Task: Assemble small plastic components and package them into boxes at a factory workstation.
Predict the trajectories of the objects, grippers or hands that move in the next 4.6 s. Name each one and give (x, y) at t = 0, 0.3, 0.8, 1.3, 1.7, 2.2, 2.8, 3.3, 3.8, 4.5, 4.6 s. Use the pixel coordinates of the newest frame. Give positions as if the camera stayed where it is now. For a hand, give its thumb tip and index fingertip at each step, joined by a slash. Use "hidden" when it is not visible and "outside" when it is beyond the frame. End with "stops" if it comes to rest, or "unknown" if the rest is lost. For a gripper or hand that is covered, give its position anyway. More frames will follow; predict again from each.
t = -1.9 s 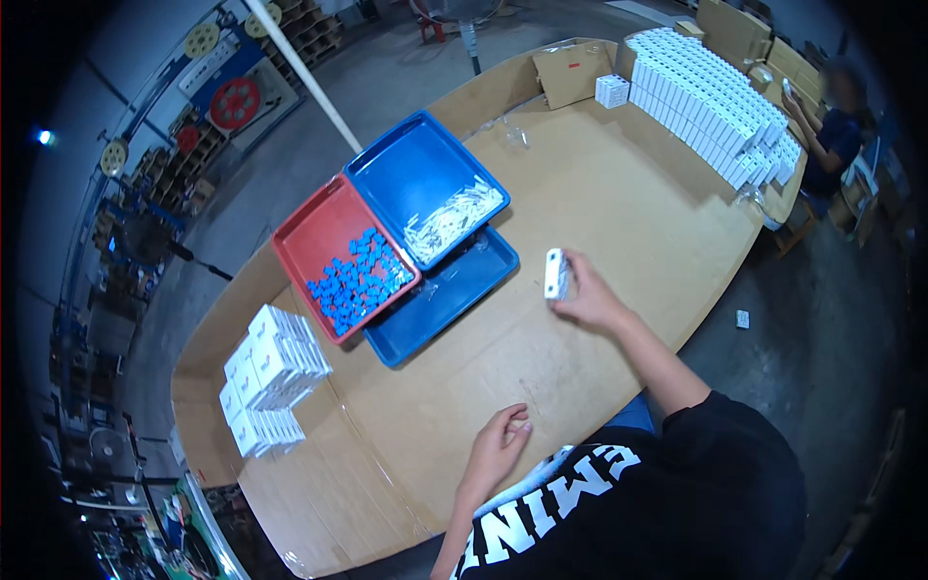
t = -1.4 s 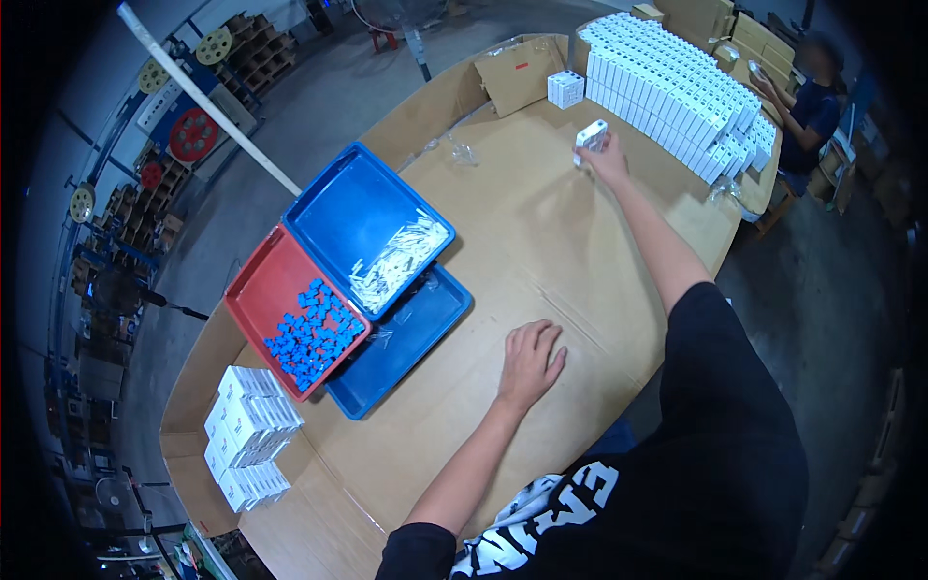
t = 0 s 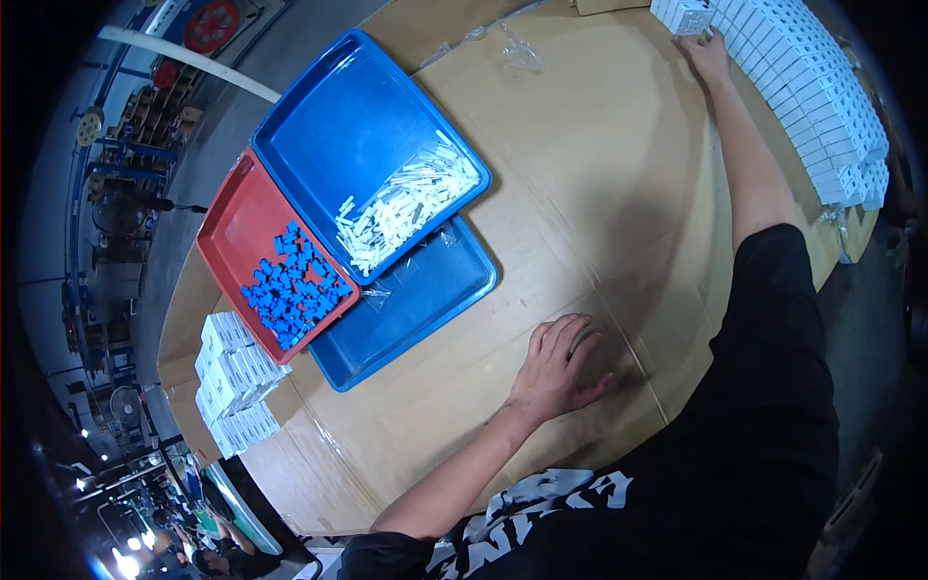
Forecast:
white plastic case with printed logo: (212, 329) (212, 329) (212, 329) (212, 329) (212, 329) (212, 329) (215, 333) (175, 416) (392, 505) (422, 544) (427, 547)
left hand: (609, 378)/(603, 335) (606, 367)/(591, 332) (607, 359)/(593, 323) (407, 440)/(390, 433) (333, 463)/(320, 462) (333, 463)/(318, 462) (335, 462)/(320, 461) (334, 463)/(320, 462) (380, 447)/(427, 429) (418, 491)/(459, 462) (422, 497)/(460, 465)
right hand: (680, 36)/(718, 27) (686, 87)/(692, 69) (589, 357)/(589, 324) (605, 352)/(599, 330) (386, 316)/(378, 289) (221, 291)/(241, 262) (225, 319)/(232, 284) (209, 377)/(166, 348) (439, 490)/(383, 475) (444, 535)/(419, 492) (447, 542)/(422, 497)

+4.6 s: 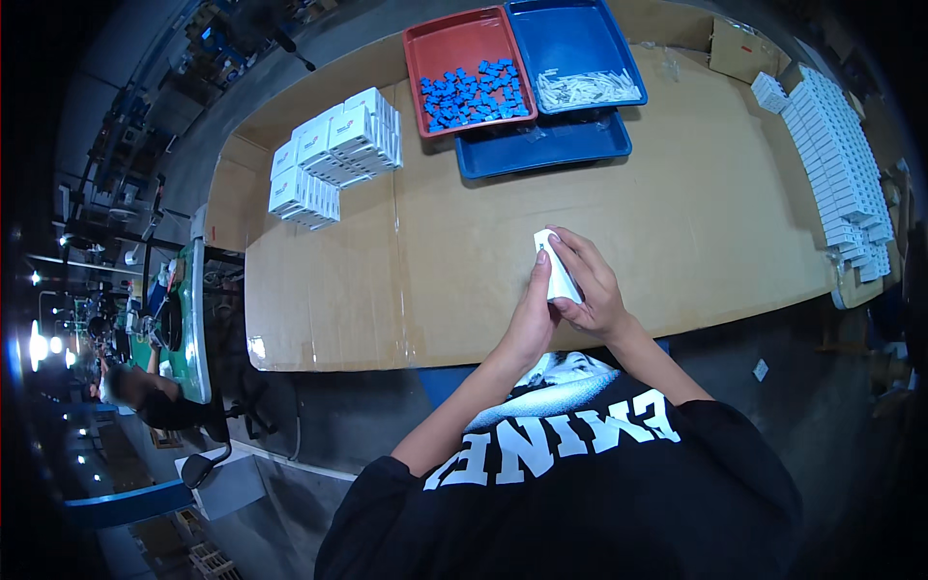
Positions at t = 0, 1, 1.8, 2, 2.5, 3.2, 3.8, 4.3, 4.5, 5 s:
white plastic case with printed logo: (557, 268) (540, 259) (535, 263) (536, 264) (523, 251) (521, 254) (524, 263) (506, 255) (511, 253) (521, 266)
left hand: (537, 254)/(568, 253) (558, 285)/(526, 238) (514, 246)/(551, 244) (520, 250)/(553, 251) (511, 242)/(540, 244) (513, 244)/(540, 247) (511, 247)/(537, 248) (500, 256)/(499, 236) (502, 258)/(503, 234) (511, 271)/(509, 240)
right hand: (549, 303)/(551, 238) (569, 267)/(542, 231) (533, 304)/(537, 235) (531, 301)/(536, 236) (528, 288)/(529, 231) (531, 284)/(529, 235) (548, 277)/(534, 234) (518, 288)/(517, 254) (521, 291)/(521, 253) (532, 297)/(531, 257)

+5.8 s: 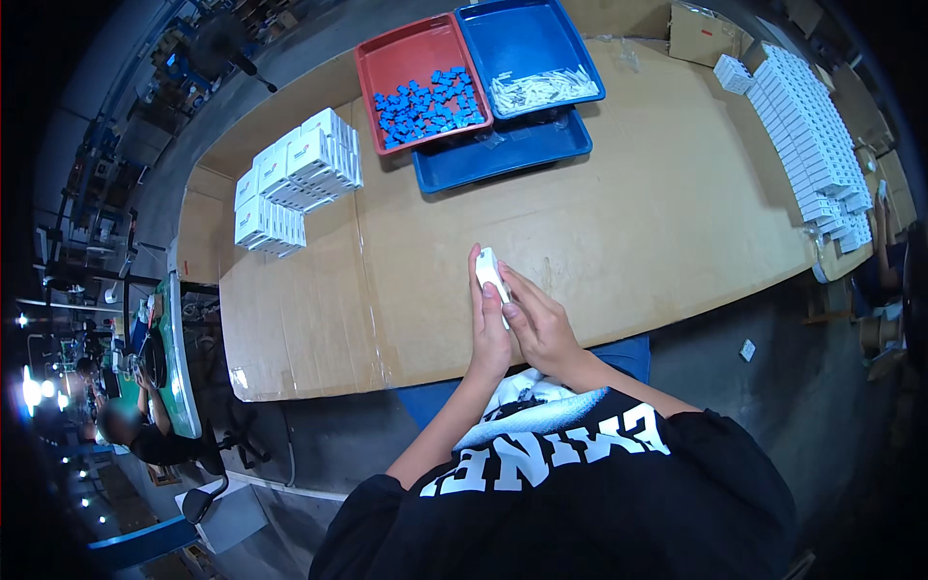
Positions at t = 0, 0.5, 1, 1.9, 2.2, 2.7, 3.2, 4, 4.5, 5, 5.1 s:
white plastic case with printed logo: (492, 280) (503, 284) (509, 291) (495, 300) (490, 302) (494, 302) (492, 300) (493, 306) (496, 292) (496, 302) (498, 304)
left hand: (485, 283)/(480, 252) (496, 288)/(494, 257) (499, 299)/(500, 267) (473, 311)/(483, 271) (458, 312)/(475, 267) (443, 308)/(472, 265) (456, 310)/(475, 264) (477, 311)/(479, 270) (501, 309)/(459, 257) (492, 315)/(488, 297) (496, 319)/(490, 298)
right hand: (507, 308)/(505, 270) (514, 319)/(515, 280) (523, 323)/(524, 286) (509, 341)/(504, 302) (510, 349)/(501, 309) (511, 339)/(518, 277) unknown

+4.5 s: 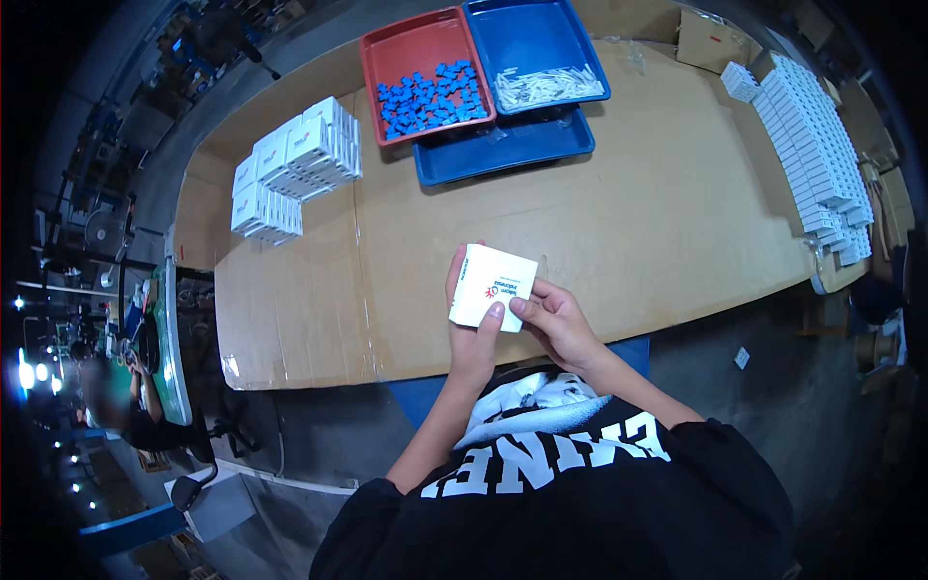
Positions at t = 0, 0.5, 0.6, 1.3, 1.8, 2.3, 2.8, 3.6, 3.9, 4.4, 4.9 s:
white plastic case with printed logo: (493, 287) (493, 297) (495, 299) (513, 309) (512, 299) (513, 297) (491, 292) (509, 297) (508, 295) (503, 295) (470, 271)
left hand: (498, 305)/(457, 250) (489, 311)/(484, 292) (492, 314)/(487, 293) (513, 328)/(508, 298) (513, 318)/(507, 291) (507, 317)/(496, 281) (478, 285)/(474, 255) (495, 283)/(524, 281) (494, 284)/(522, 285) (487, 283)/(517, 281) (469, 273)/(457, 245)
right hand: (513, 303)/(504, 281) (519, 322)/(516, 293) (521, 324)/(518, 295) (532, 324)/(531, 290) (532, 310)/(531, 285) (534, 302)/(528, 264) (518, 300)/(516, 299) (505, 330)/(506, 265) (511, 323)/(508, 270) (516, 312)/(505, 270) (487, 304)/(482, 269)

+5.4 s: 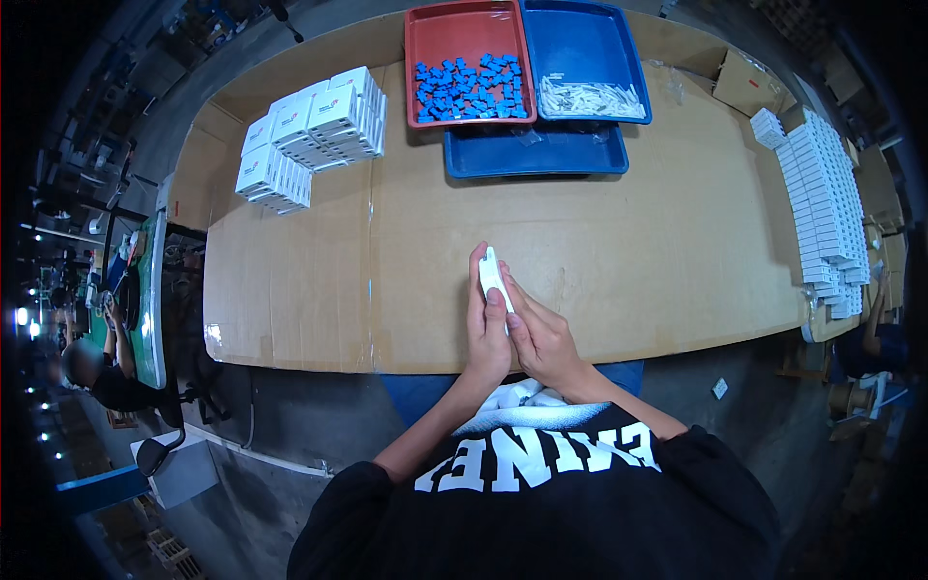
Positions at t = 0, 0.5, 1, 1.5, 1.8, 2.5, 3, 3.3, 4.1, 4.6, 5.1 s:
white plastic case with printed logo: (494, 283) (499, 284) (490, 291) (488, 290) (491, 297) (502, 299) (516, 310) (521, 278) (484, 283) (490, 287) (492, 281)
left hand: (491, 289)/(483, 249) (507, 305)/(472, 242) (508, 314)/(477, 250) (488, 316)/(477, 259) (483, 321)/(477, 263) (464, 271)/(506, 255) (485, 272)/(529, 274) (490, 284)/(522, 263) (472, 271)/(489, 267) (477, 273)/(498, 278) (495, 281)/(473, 245)
right hand: (510, 317)/(506, 276) (519, 290)/(503, 270) (497, 302)/(493, 268) (497, 308)/(491, 271) (500, 311)/(491, 275) (503, 346)/(505, 267) (501, 352)/(510, 278) (528, 306)/(521, 252) (506, 313)/(500, 278) (509, 312)/(503, 281) (517, 277)/(508, 269)

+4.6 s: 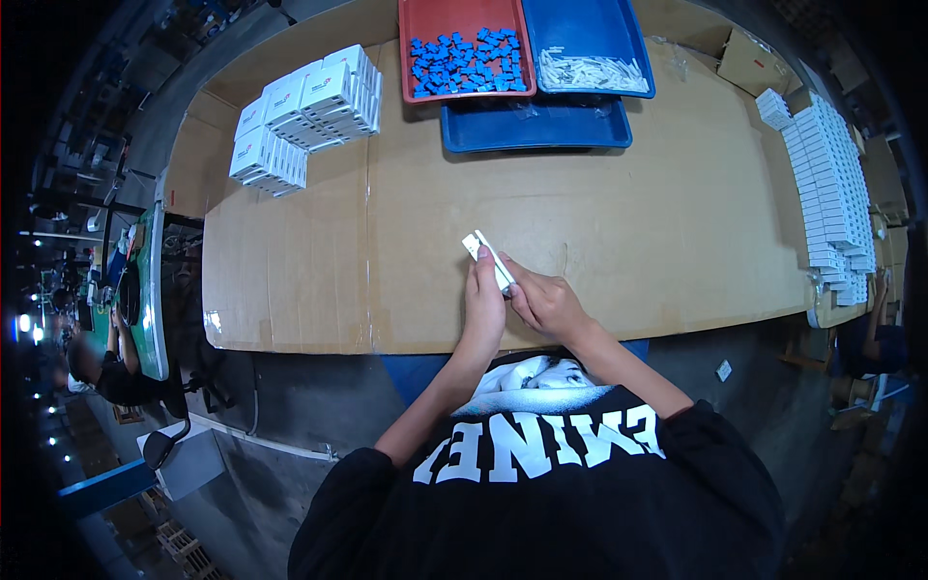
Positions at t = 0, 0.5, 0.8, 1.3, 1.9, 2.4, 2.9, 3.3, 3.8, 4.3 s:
white plastic case with printed logo: (490, 262) (493, 257) (507, 249) (482, 245) (479, 255) (488, 251) (481, 261) (479, 258) (495, 267) (516, 276)
left hand: (477, 249)/(499, 254) (496, 257)/(472, 220) (517, 270)/(478, 211) (468, 251)/(465, 212) (455, 263)/(459, 214) (512, 275)/(473, 208) (479, 282)/(470, 228) (473, 289)/(466, 227) (458, 241)/(505, 231) (478, 244)/(526, 245)
right hand: (510, 289)/(504, 256) (518, 252)/(509, 245) (509, 259)/(505, 239) (496, 284)/(494, 242) (498, 282)/(491, 244) (494, 258)/(490, 239) (490, 272)/(484, 239) (495, 268)/(483, 240) (496, 304)/(492, 240) (502, 315)/(506, 252)

